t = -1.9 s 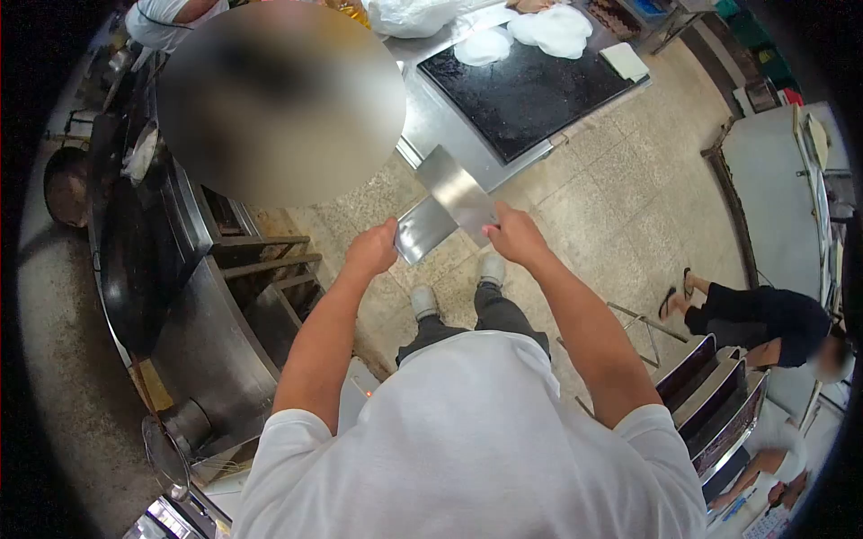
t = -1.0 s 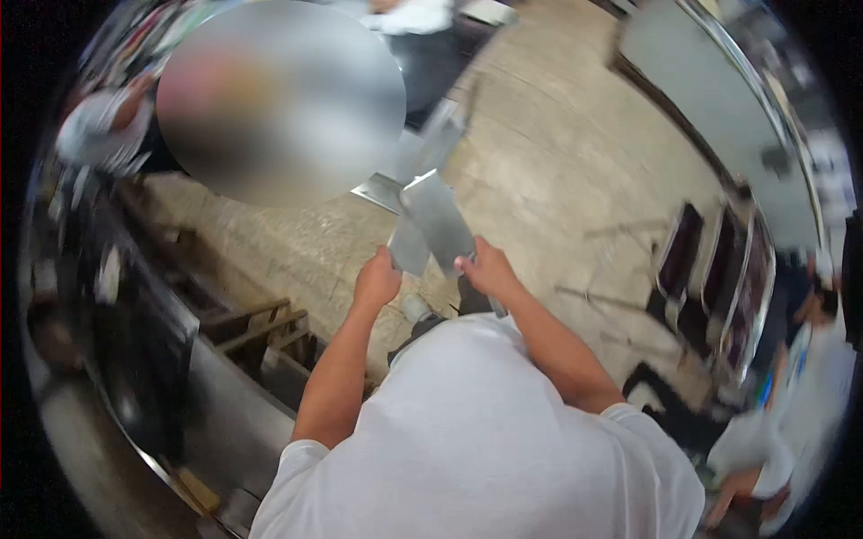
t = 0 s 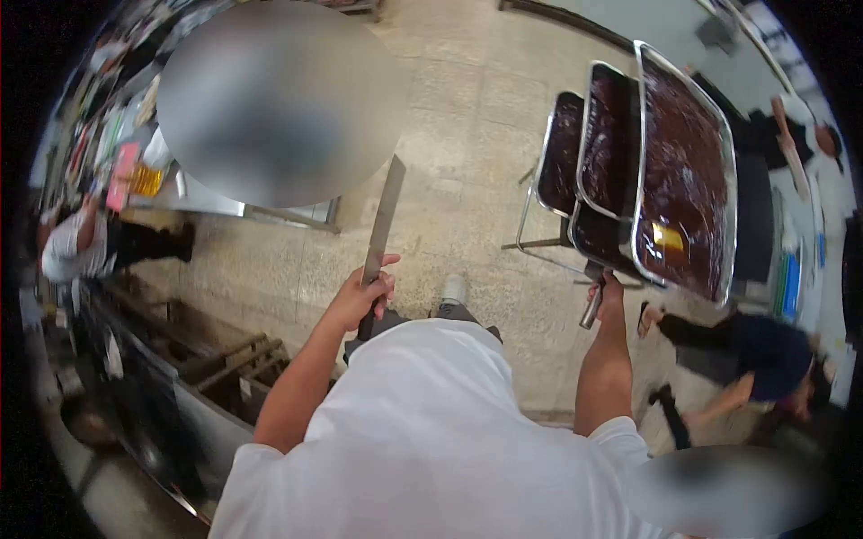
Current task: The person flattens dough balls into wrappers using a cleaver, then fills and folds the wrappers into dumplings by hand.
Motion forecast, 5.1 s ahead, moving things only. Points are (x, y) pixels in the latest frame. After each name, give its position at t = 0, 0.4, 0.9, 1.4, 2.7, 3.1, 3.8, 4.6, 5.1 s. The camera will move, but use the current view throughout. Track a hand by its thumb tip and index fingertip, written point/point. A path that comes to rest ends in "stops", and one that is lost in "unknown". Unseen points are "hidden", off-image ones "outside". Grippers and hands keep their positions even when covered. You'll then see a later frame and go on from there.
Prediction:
black-handled cleaver: (382, 234) (393, 200) (331, 153) (303, 120) (297, 33) (298, 31) stops
left hand: (392, 277)/(396, 258) (404, 243)/(418, 244) (331, 201)/(336, 212) (212, 235)/(226, 244) outside outside outside outside (196, 179)/(192, 182)
right hand: (605, 269)/(599, 276) (590, 287)/(597, 288) (379, 220)/(372, 198) (341, 139)/(340, 134) (320, 38)/(325, 38) (326, 30)/(331, 32) (320, 37)/(326, 37) (321, 37)/(327, 37) (310, 37)/(314, 41)

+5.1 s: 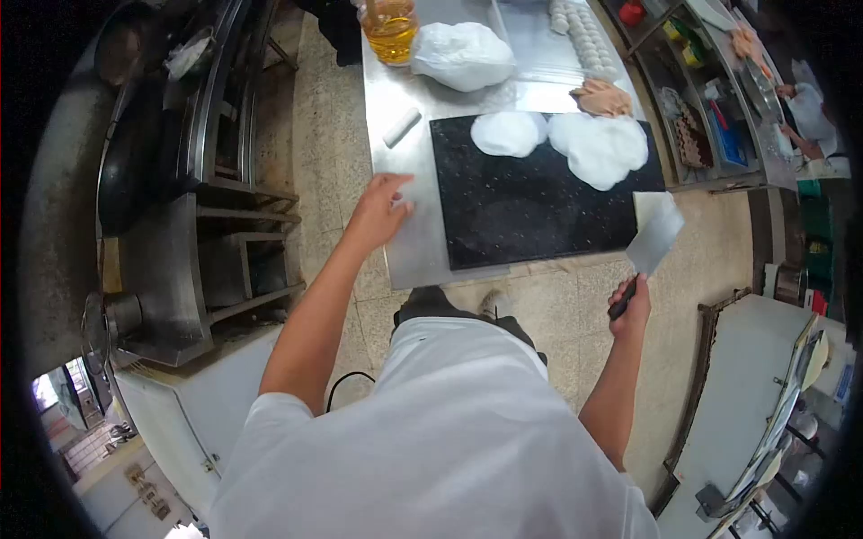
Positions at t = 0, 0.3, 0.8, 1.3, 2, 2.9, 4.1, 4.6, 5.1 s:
black-handled cleaver: (654, 240) (526, 223) (412, 223) (564, 285) (512, 292) (543, 245) (521, 290) (526, 293) (511, 281)
small white dough log: (401, 128) (405, 127) (409, 179) stops
left hand: (415, 201)/(410, 186) (398, 143)/(389, 129) (384, 195)/(384, 186) (499, 253)/(503, 232) (536, 277)/(565, 254) (563, 246)/(591, 230) (538, 300)/(564, 283) (538, 295)/(567, 279) (526, 285)/(557, 265)
right hand: (637, 275)/(630, 281) (514, 279)/(517, 270) (434, 269)/(436, 258) (564, 335)/(563, 333) (527, 303)/(531, 302) (535, 272)/(556, 269) (510, 312)/(534, 305) (513, 316)/(535, 307) (499, 304)/(519, 296)

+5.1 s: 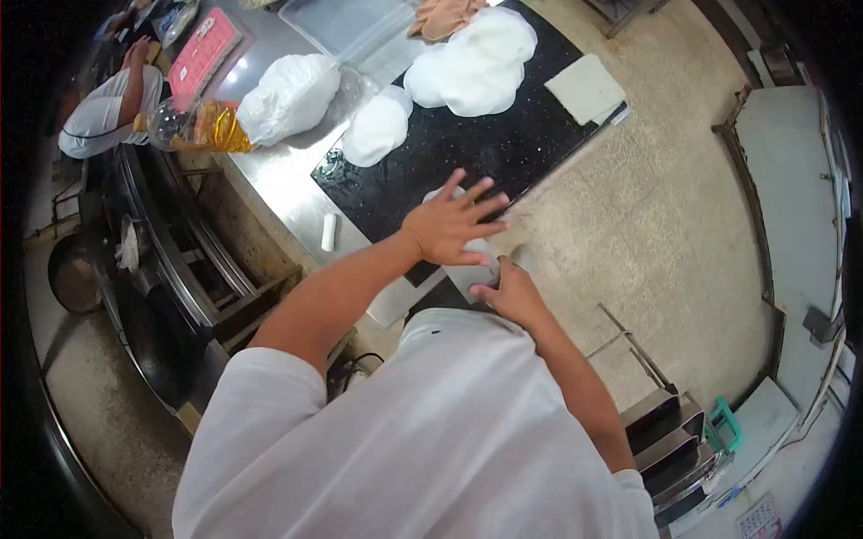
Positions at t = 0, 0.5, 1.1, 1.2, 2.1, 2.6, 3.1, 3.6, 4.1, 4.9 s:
black-handled cleaver: (471, 264) (502, 224) (479, 180) (430, 219) (601, 115) (479, 183) (353, 279) (646, 159) (511, 240) (482, 216)
round white dough wrapper: (442, 205) (442, 205) (442, 205) (438, 226) (360, 146) hidden hidden hidden hidden hidden
left hand: (484, 263)/(505, 221) (509, 173)/(501, 129) (410, 189)/(404, 176) (391, 203)/(385, 189) (342, 168)/(314, 160) (335, 244)/(319, 239) (311, 255)/(307, 249) (490, 234)/(496, 190) (493, 226)/(505, 178) (495, 220)/(516, 180)
right hand: (472, 292)/(494, 266) (493, 267)/(525, 254) (492, 231)/(514, 218) (465, 255)/(481, 238) (613, 161)/(614, 167) (492, 233)/(504, 233) (397, 298)/(396, 288) (640, 218)/(625, 213) (524, 251)/(534, 254) (494, 241)/(518, 224)

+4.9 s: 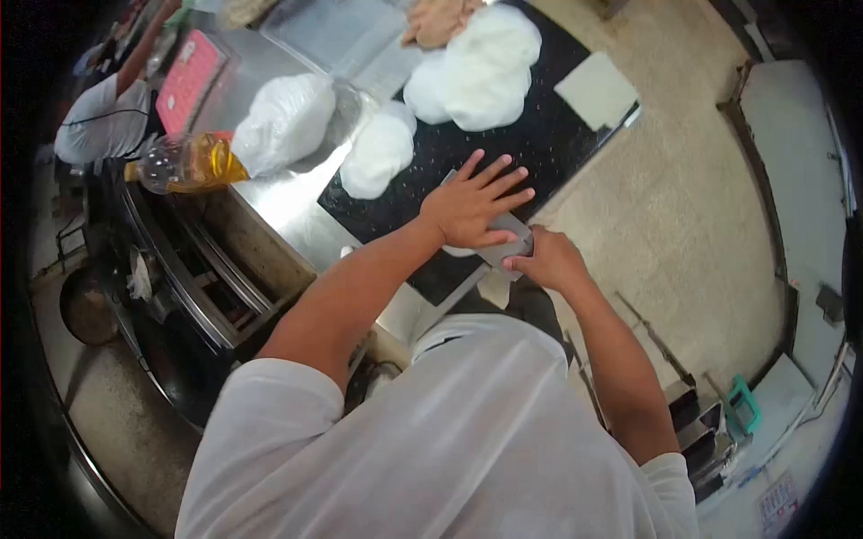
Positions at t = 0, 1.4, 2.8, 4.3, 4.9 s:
black-handled cleaver: (498, 234) (510, 256) (536, 194) (481, 196) (466, 199)
round white dough wrapper: (458, 247) (458, 247) (458, 247) (414, 244) (415, 256)
left hand: (511, 239)/(530, 195) (526, 260)/(545, 224) (543, 170)/(552, 131) (419, 245)/(410, 226) (404, 265)/(394, 237)
right hand: (512, 259)/(534, 238) (514, 293)/(542, 265) (534, 241)/(564, 219) (527, 254)/(531, 236) (423, 276)/(433, 259)

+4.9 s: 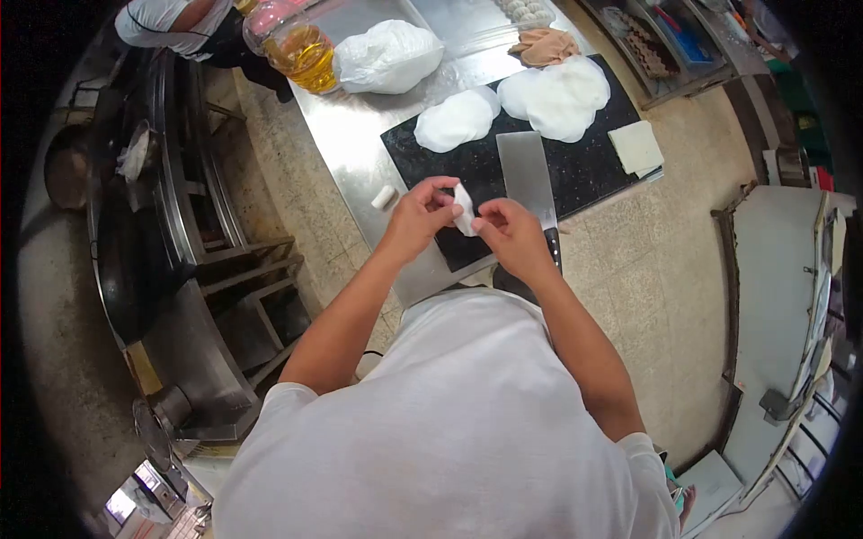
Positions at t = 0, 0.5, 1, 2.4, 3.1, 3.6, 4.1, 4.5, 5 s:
black-handled cleaver: (527, 183) (527, 183) (527, 183) (387, 234) (690, 218) (528, 261) (514, 258) (529, 215) (529, 207)
left hand: (459, 209)/(456, 184) (448, 212)/(454, 186) (433, 191)/(440, 175) (366, 218)/(357, 207) (531, 239)/(542, 206) (541, 237)/(555, 198) (531, 261)/(558, 234) (545, 225)/(569, 197) (555, 212)/(577, 185)
right hand: (474, 223)/(484, 215) (454, 220)/(463, 218) (499, 210)/(503, 200) (421, 268)/(421, 261) (667, 260)/(654, 257) (543, 271)/(547, 274) (516, 283)/(527, 273) (526, 252)/(548, 241) (527, 252)/(554, 234)

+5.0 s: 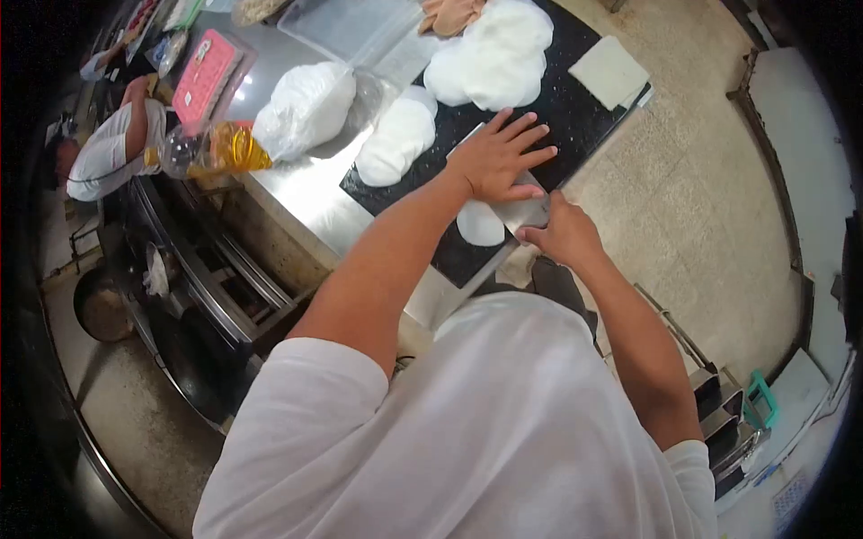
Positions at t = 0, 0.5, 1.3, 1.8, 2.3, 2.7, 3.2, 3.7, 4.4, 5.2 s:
black-handled cleaver: (510, 197) (517, 198) (542, 242) (525, 238) (492, 206) (467, 230) (483, 225) (562, 192) (642, 80) (625, 220)
round white dough wrapper: (480, 222) (480, 222) (480, 222) (480, 222) (482, 222) (464, 252) (497, 240) (565, 183) hidden hidden
left hand: (539, 193)/(553, 151) (547, 194)/(558, 151) (569, 244)/(582, 208) (547, 235)/(568, 196) (453, 174)/(446, 150) (463, 244)/(454, 216) (484, 225)/(480, 221) (548, 166)/(549, 154) (366, 251)/(353, 246) (501, 247)/(501, 206)
right hand: (525, 245)/(551, 211) (528, 242)/(557, 213) (548, 273)/(571, 250) (527, 270)/(550, 244) (497, 255)/(527, 244) (485, 274)/(503, 250) (524, 257)/(533, 225) (588, 209)/(587, 182) (647, 117)/(641, 120) (616, 270)/(616, 269)

